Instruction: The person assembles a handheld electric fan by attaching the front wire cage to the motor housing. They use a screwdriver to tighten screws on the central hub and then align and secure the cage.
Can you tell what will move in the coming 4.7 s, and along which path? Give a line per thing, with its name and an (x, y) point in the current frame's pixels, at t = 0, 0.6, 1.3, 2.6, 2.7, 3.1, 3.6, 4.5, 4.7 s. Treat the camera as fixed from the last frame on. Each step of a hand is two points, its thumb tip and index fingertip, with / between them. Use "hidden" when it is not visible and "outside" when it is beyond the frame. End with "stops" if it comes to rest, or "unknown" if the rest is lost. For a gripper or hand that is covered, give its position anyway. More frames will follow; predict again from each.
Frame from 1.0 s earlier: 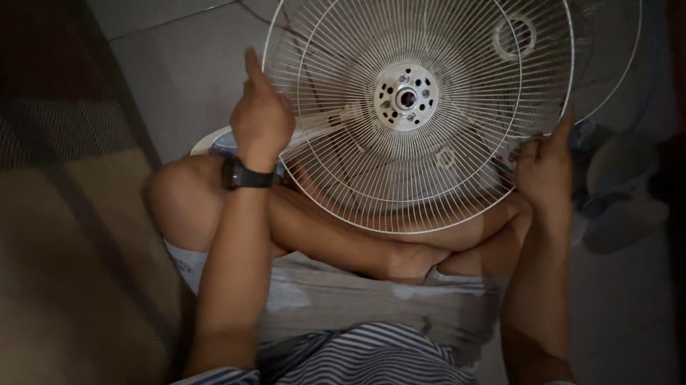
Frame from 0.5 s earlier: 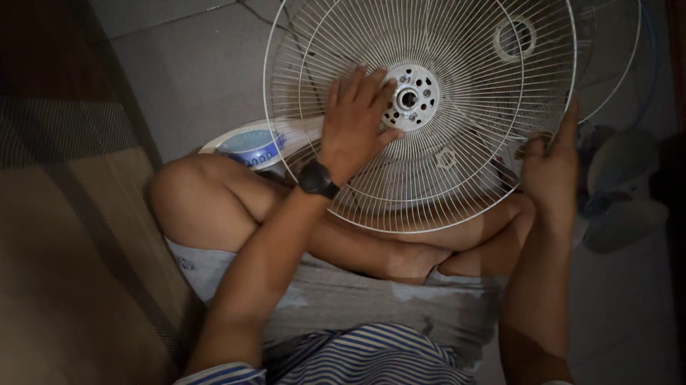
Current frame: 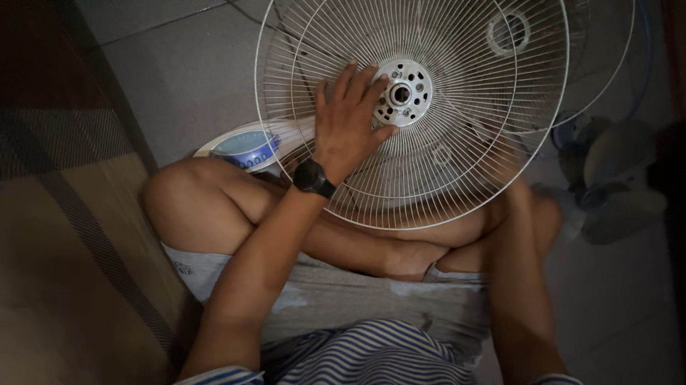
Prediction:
white plastic guard lock nut: (443, 154) (452, 158) (563, 156) (385, 100) (386, 98) (388, 98) (389, 99) (404, 99) (413, 94)
right hand: (507, 148)/(497, 145) (450, 157)/(453, 149) (514, 139)/(550, 106) (400, 115)/(397, 73) (394, 114)/(403, 74) (391, 112)/(401, 68) (385, 112)/(408, 76) (381, 109)/(418, 100) (391, 110)/(418, 72)

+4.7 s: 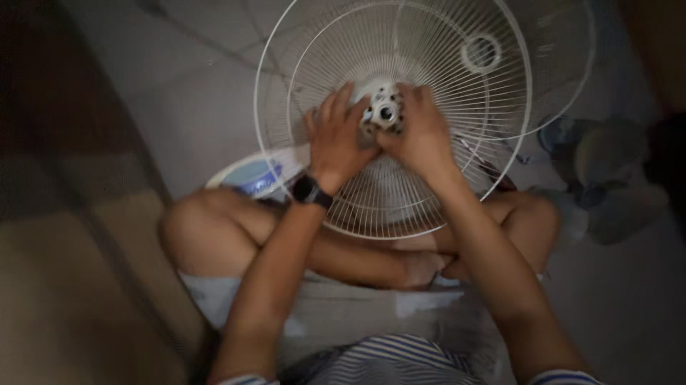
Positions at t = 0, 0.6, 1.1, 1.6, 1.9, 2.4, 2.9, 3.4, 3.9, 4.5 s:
right hand: (379, 131)/(400, 96) (370, 123)/(399, 102) (381, 132)/(406, 107) (388, 134)/(390, 95) (377, 120)/(400, 100) (386, 135)/(403, 97) (372, 117)/(395, 116) (387, 127)/(394, 92) (369, 113)/(399, 100) (379, 125)/(401, 106)

